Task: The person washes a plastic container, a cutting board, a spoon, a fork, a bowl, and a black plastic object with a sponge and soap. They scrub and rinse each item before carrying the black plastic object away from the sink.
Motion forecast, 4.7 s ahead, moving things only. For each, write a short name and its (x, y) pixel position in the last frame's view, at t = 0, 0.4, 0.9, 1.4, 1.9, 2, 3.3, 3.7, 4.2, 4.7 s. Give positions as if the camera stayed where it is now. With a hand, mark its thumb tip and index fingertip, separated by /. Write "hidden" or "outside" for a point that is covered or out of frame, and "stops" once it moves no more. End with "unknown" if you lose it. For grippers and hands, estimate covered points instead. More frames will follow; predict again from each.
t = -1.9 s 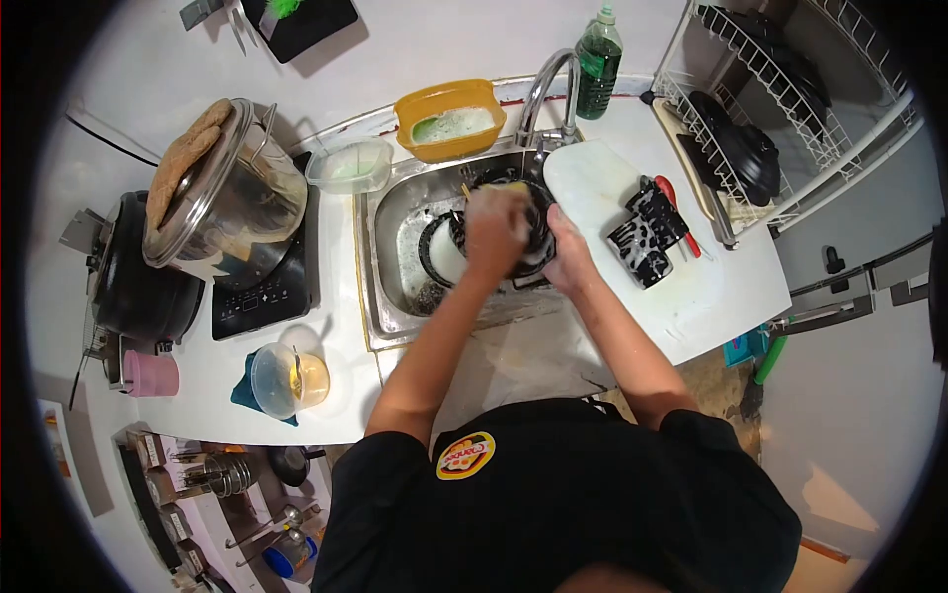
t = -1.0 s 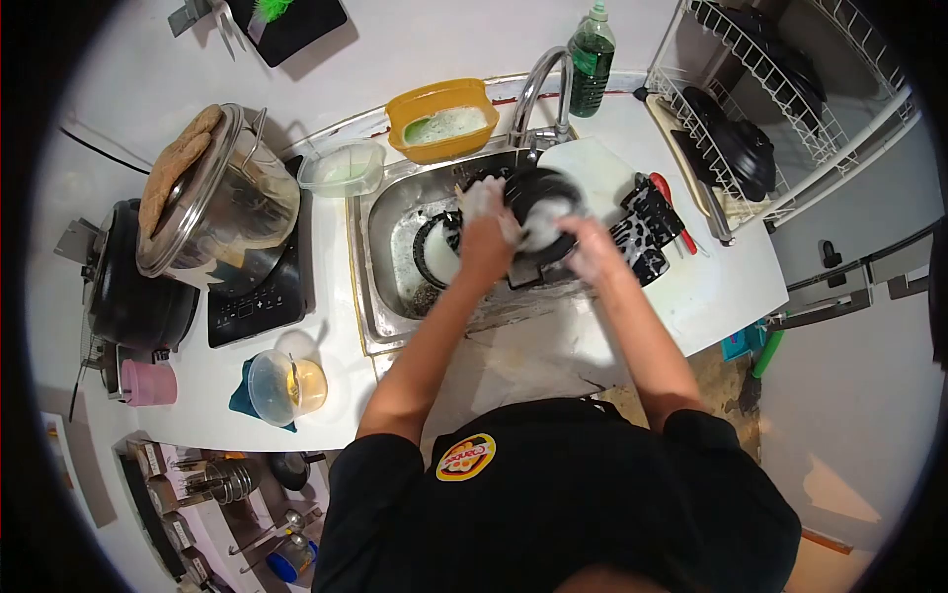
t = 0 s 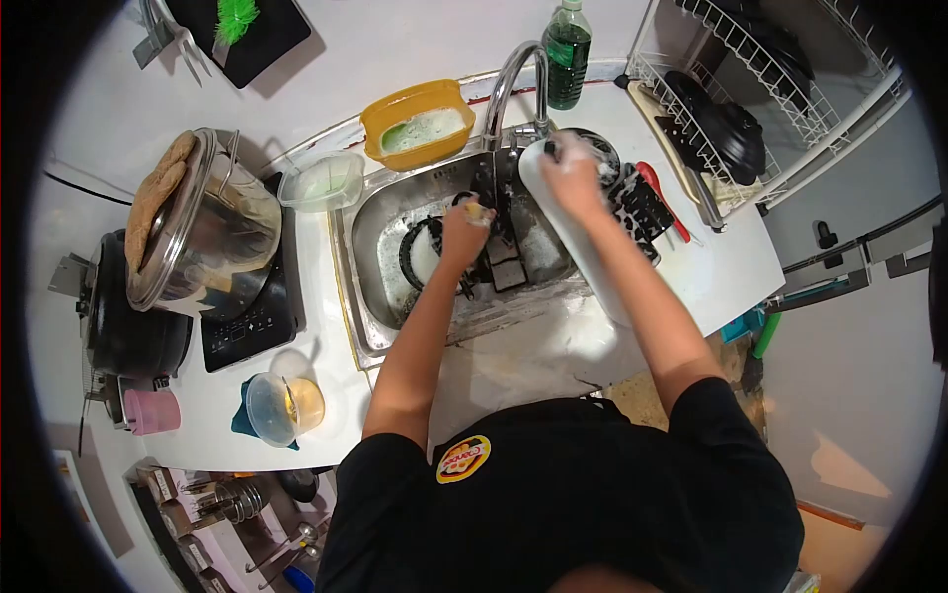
yellow-green sponge: (476, 212) (487, 248) (471, 216) (448, 210) (510, 221) (497, 205) (470, 225) (435, 211) (489, 210) (447, 215)
round black bowl: (477, 222) (483, 207) (481, 249) (456, 267) (480, 211) (469, 222) (451, 251) (454, 258) (478, 263) (490, 226)
left hand: (492, 213)/(482, 203) (482, 253)/(483, 220) (478, 225)/(476, 204) (470, 213)/(470, 206) (495, 237)/(488, 213) (502, 225)/(496, 204) (464, 202)/(463, 198) (433, 198)/(437, 195) (492, 211)/(495, 199) (449, 224)/(443, 218)
right hand: (540, 157)/(556, 133) (513, 196)/(503, 203) (493, 224)/(498, 199) (491, 275)/(478, 223) (513, 204)/(503, 212) (505, 203)/(492, 213) (486, 245)/(473, 250) (493, 258)/(486, 263) (499, 254)/(485, 250) (530, 216)/(514, 205)

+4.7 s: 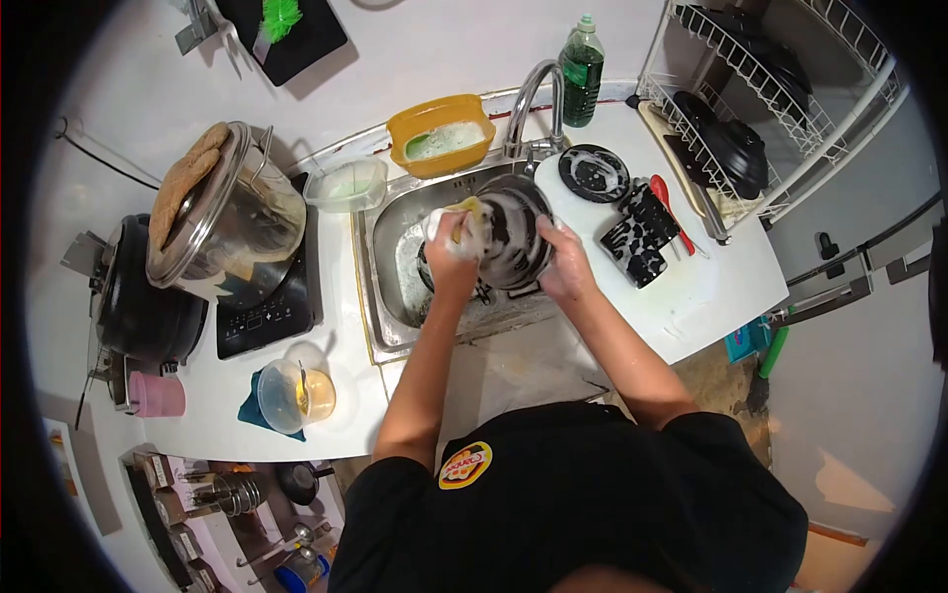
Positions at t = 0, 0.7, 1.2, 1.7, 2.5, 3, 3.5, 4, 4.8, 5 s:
yellow-green sponge: (468, 216) (498, 222) (439, 187) (436, 133) (427, 149) (436, 211) (494, 223) (495, 193) (493, 249) (490, 235)
round black bowl: (507, 231) (486, 269) (597, 161) stops
black leaf-shaped dish: hidden hidden (462, 251) (462, 251) (462, 251) (467, 256) (525, 210) (513, 235) (521, 216) (526, 227)
left hand: (470, 224)/(465, 219) (485, 213)/(485, 205) (424, 169)/(443, 175) (440, 121)/(436, 116) (434, 128)/(427, 134) (427, 214)/(434, 202) (502, 214)/(495, 216) (489, 213)/(480, 195) (520, 244)/(515, 244) (475, 209)/(490, 211)
right hand: (544, 219)/(531, 209) (502, 251)/(490, 246) (606, 173)/(589, 164) (601, 174)/(595, 159) (496, 202)/(497, 192) (482, 262)/(482, 259) (528, 175)/(542, 165) (517, 218)/(504, 220) (541, 186)/(510, 192) (558, 195)/(532, 215)

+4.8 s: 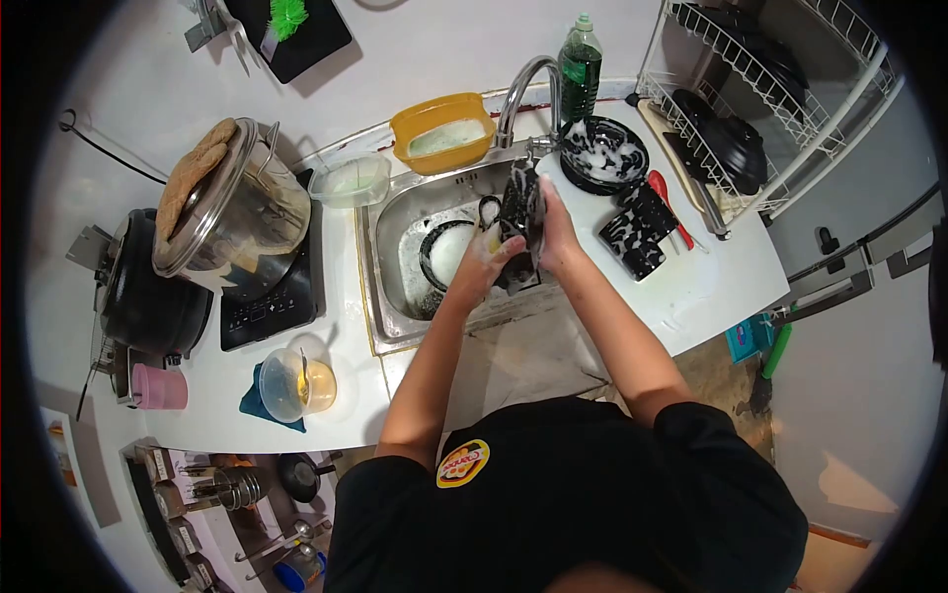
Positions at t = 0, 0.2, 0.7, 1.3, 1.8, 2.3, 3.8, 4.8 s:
yellow-green sponge: (492, 240) (489, 226) (491, 215) (474, 257) (442, 212) (480, 202) (475, 194) (420, 186)
black leaf-shaped dish: (520, 208) (524, 219) (513, 210) (603, 143) stops
wooden chopsticks: (478, 220) (478, 220) (478, 220) (478, 220) (473, 246) (491, 225) (620, 169) hidden
black soup spoon: (489, 211) (489, 211) (489, 211) (489, 211) (489, 211) (489, 211) (489, 211) (464, 222)
left hand: (518, 235)/(514, 236) (475, 200)/(489, 203) (484, 201)/(498, 197) (481, 272)/(462, 252) (465, 222)/(466, 218) (493, 209)/(486, 197) (491, 196)/(476, 194) (435, 180)/(433, 179)
right hand: (539, 179)/(509, 185) (556, 187)/(531, 208) (534, 190)/(530, 212) (577, 146)/(590, 139) (480, 208)/(485, 220) (491, 225)/(491, 231) (621, 178)/(632, 182) (478, 244)/(479, 248)

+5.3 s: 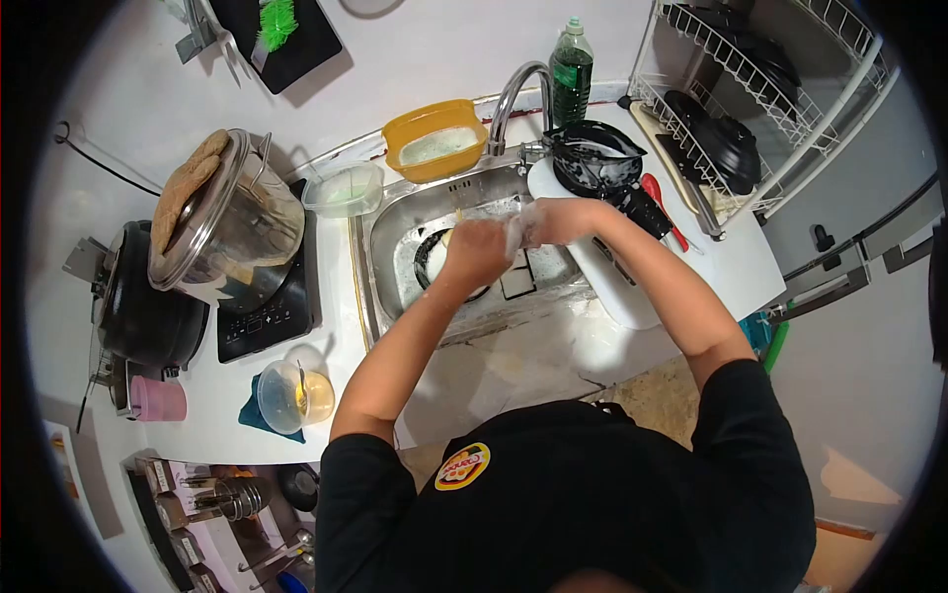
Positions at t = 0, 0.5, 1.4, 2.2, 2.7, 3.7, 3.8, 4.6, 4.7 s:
yellow-green sponge: (511, 233) (489, 209) (452, 285) (504, 233) (521, 239) (462, 189) (433, 216) (454, 192) (432, 205)
black soup spoon: (476, 212) (498, 189) (575, 143) (581, 155) stops
ribbed black bowl: (446, 264) (446, 264) (456, 263) (474, 242) (502, 225) (497, 243) (487, 234) (495, 235) (490, 223)
left hand: (510, 232)/(499, 239) (480, 181)/(503, 188) (452, 299)/(462, 285) (498, 241)/(501, 222) (527, 263)/(521, 229) (476, 184)/(468, 177) (444, 176)/(453, 177) (462, 166)/(466, 180) (439, 177)/(466, 179)
right hand: (523, 246)/(516, 245) (514, 228)/(519, 214) (570, 151)/(573, 142) (509, 209)/(498, 222) (543, 179)/(514, 210) (509, 246)/(505, 231) (524, 241)/(512, 223) (527, 225)/(515, 217) (531, 212)/(518, 206)

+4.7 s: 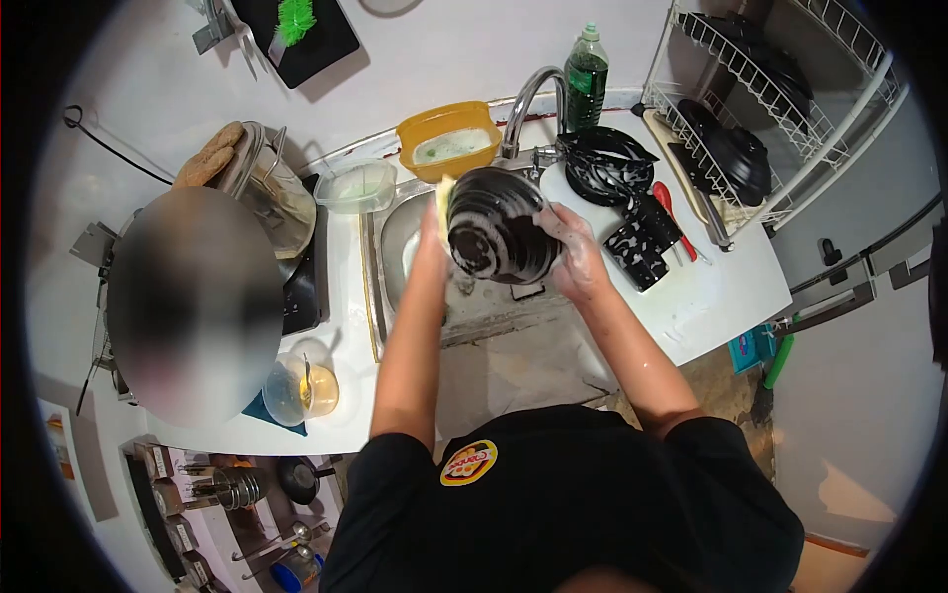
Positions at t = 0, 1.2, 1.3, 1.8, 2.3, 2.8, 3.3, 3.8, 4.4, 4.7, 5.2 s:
yellow-green sponge: (444, 205) (482, 243) (500, 243) (607, 254) (455, 129) (455, 147) (510, 210) (473, 216) (450, 202) (471, 199) (503, 238)
ribbed black bowl: (502, 225) (542, 252) (556, 262) (648, 278) (660, 276) stops
black rectangular sauce tray: (637, 255) (629, 248) (630, 250) (674, 265) hidden hidden hidden hidden hidden hidden hidden
black divided rectangular tray: (526, 289) (526, 289) (526, 289) (526, 289) (526, 289) (514, 251) (507, 225) (499, 263) (478, 248) (489, 237) (518, 259)
left hand: (452, 177)/(479, 181) (503, 251)/(502, 241) (521, 247)/(517, 238) (622, 252)/(603, 262) (462, 122)/(453, 137) (452, 163)/(448, 150) (512, 219)/(519, 203) (476, 228)/(472, 227) (477, 191)/(477, 192) (483, 188)/(487, 194) (513, 227)/(510, 226)
right hand: (542, 216)/(530, 209) (625, 262)/(632, 220) (630, 281)/(643, 227) (666, 293)/(690, 244) (589, 255)/(617, 210) (504, 282)/(524, 240) (530, 215)/(505, 217) (519, 246)/(496, 262) (465, 263)/(492, 201) (481, 231)/(505, 175) (509, 199)/(496, 201)

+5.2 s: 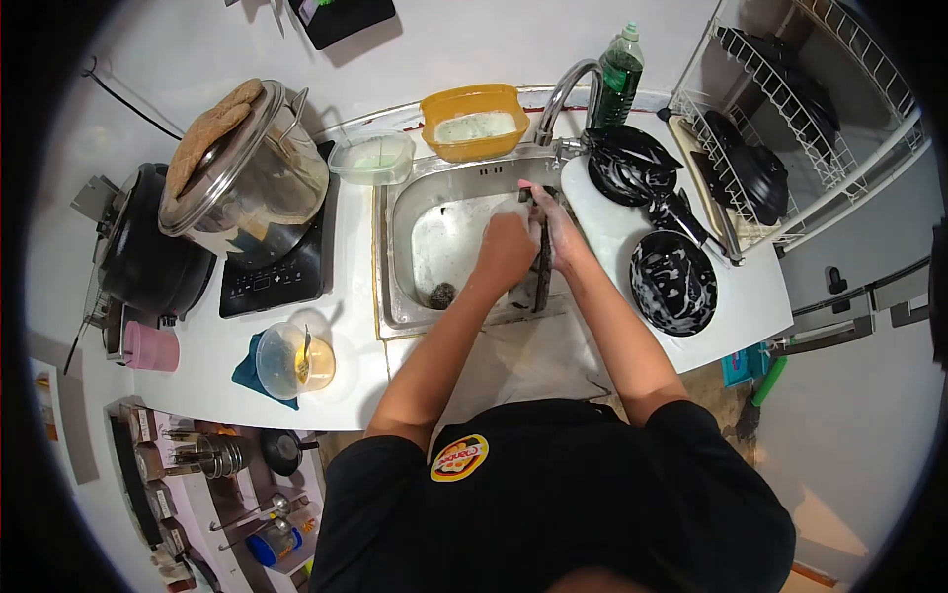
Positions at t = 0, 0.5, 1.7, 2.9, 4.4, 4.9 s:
yellow-green sponge: (524, 225) (533, 264) (572, 252) (551, 244) (538, 241) (537, 233)
black divided rectangular tray: (539, 249) (549, 227) (530, 209) (564, 210) (571, 229) (560, 232)
left hand: (536, 215)/(532, 214) (554, 276)/(537, 253) (576, 246)/(566, 226) (561, 258)/(564, 241) (544, 263)/(551, 233) (533, 262)/(545, 238)
right hand: (535, 186)/(519, 187) (563, 165)/(553, 174) (565, 220)/(545, 218) (572, 189)/(545, 194) (608, 178)/(568, 186) (579, 184)/(546, 195)

